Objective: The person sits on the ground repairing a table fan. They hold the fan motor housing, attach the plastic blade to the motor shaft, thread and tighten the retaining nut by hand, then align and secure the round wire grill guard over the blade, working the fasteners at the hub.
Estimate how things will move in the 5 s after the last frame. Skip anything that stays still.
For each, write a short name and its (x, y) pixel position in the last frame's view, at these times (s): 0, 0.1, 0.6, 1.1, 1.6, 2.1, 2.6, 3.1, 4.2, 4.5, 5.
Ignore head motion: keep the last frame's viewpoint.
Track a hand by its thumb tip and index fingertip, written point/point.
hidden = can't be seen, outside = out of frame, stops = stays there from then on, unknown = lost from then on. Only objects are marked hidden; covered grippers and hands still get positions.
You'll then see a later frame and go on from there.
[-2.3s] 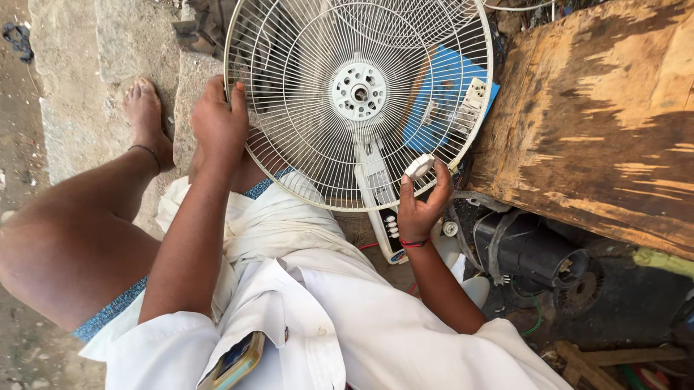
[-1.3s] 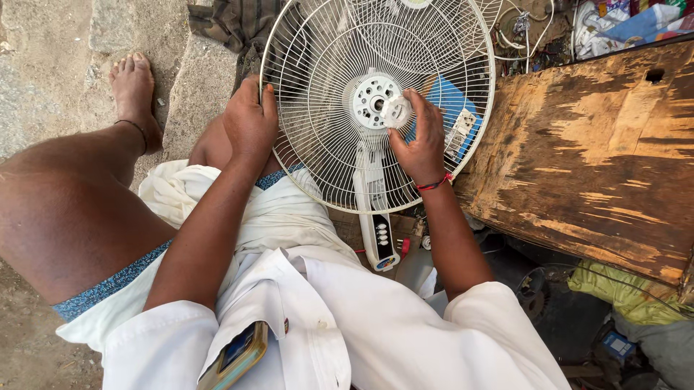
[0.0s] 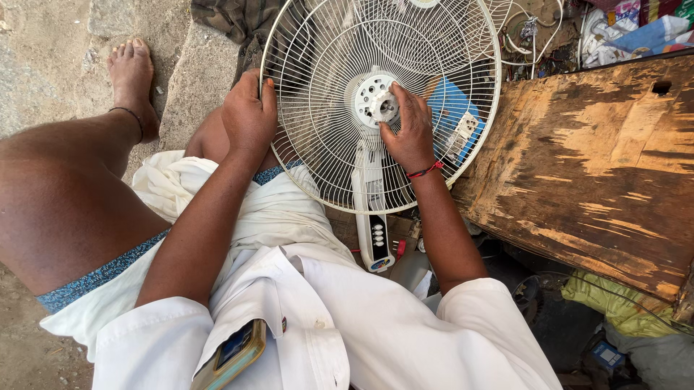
right hand: (380, 125)/(394, 84) (380, 124)/(395, 82) (371, 120)/(403, 75) (384, 125)/(390, 88) (382, 124)/(391, 92) (379, 125)/(391, 88) (378, 126)/(389, 90) (375, 124)/(387, 92) (370, 122)/(393, 94) (366, 119)/(393, 95) (373, 131)/(388, 85)

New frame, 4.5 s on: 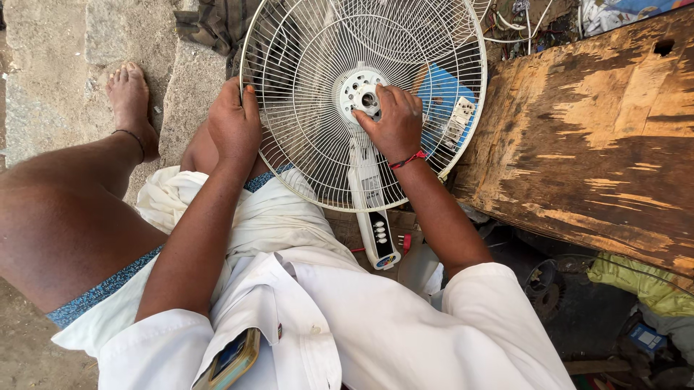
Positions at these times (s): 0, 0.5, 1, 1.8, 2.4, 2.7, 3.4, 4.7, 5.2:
right hand: (354, 115)/(378, 87) (363, 125)/(372, 77) (361, 121)/(363, 85) (365, 122)/(369, 87) (360, 122)/(371, 86) (358, 122)/(372, 88) (353, 115)/(378, 92) (364, 127)/(368, 81) (353, 118)/(376, 91)

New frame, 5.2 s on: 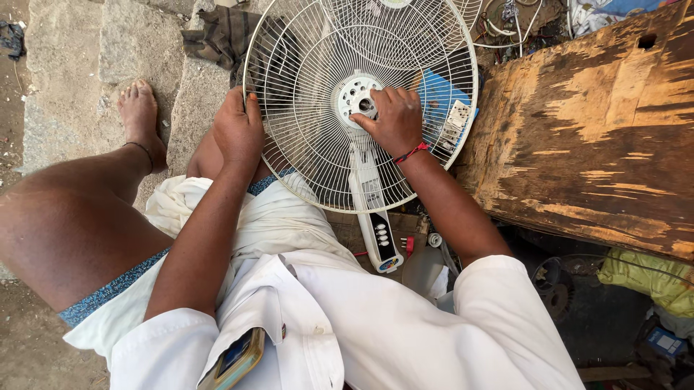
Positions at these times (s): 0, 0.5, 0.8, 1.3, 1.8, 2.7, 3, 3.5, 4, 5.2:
left hand: (252, 95)/(248, 91) (252, 96)/(249, 93) (252, 95)/(248, 91) (253, 97)/(250, 92) (251, 96)/(248, 93) (252, 96)/(248, 91) (252, 96)/(248, 92) (252, 97)/(248, 94) (253, 97)/(250, 93) (354, 103)/(358, 88)

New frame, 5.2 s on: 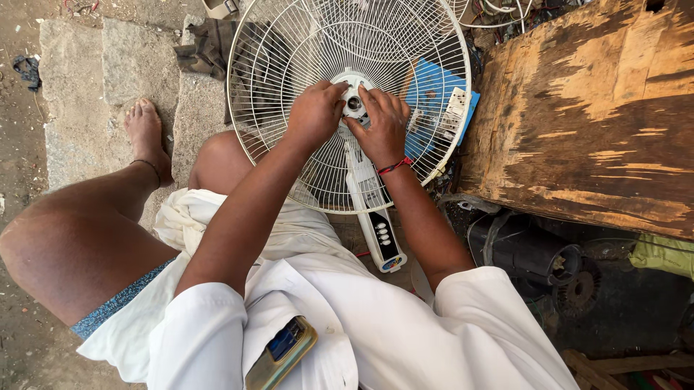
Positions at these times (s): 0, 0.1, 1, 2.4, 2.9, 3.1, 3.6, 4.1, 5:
right hand: (345, 122)/(361, 87) (345, 123)/(366, 86) (350, 124)/(362, 90) (349, 126)/(359, 90) (341, 123)/(363, 96) (339, 120)/(365, 96) (353, 123)/(352, 88) (346, 124)/(360, 90) (346, 119)/(375, 88)

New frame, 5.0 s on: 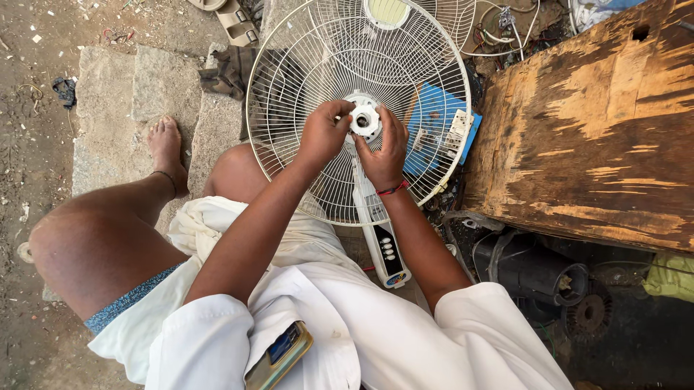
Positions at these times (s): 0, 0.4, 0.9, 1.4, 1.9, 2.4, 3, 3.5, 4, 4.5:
white plastic retaining nut: (363, 120) (356, 138) (359, 144) (379, 132) (368, 123) stops
left hand: (349, 117)/(351, 107) (348, 142)/(358, 136) (342, 137)/(352, 134) (331, 141)/(335, 134) (344, 143)/(344, 135) (349, 133)/(349, 109) (351, 124)/(351, 113) (352, 122)/(351, 114) stops
right hand: (355, 136)/(382, 107) (342, 163)/(376, 112) (343, 169)/(368, 115) (367, 149)/(391, 110) (363, 140)/(380, 101) (358, 139)/(372, 102) (359, 138)/(368, 101) (359, 139)/(367, 102) (356, 138)/(369, 103) (355, 138)/(373, 109)

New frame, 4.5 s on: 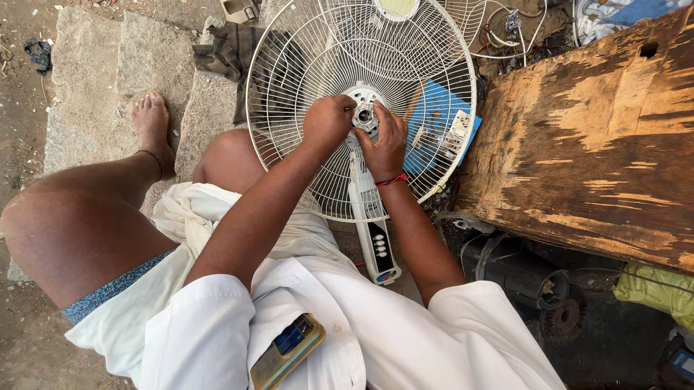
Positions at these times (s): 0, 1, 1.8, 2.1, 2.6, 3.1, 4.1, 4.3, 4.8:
left hand: (352, 110)/(354, 106) (336, 100)/(334, 88) (257, 109)/(255, 93) stops

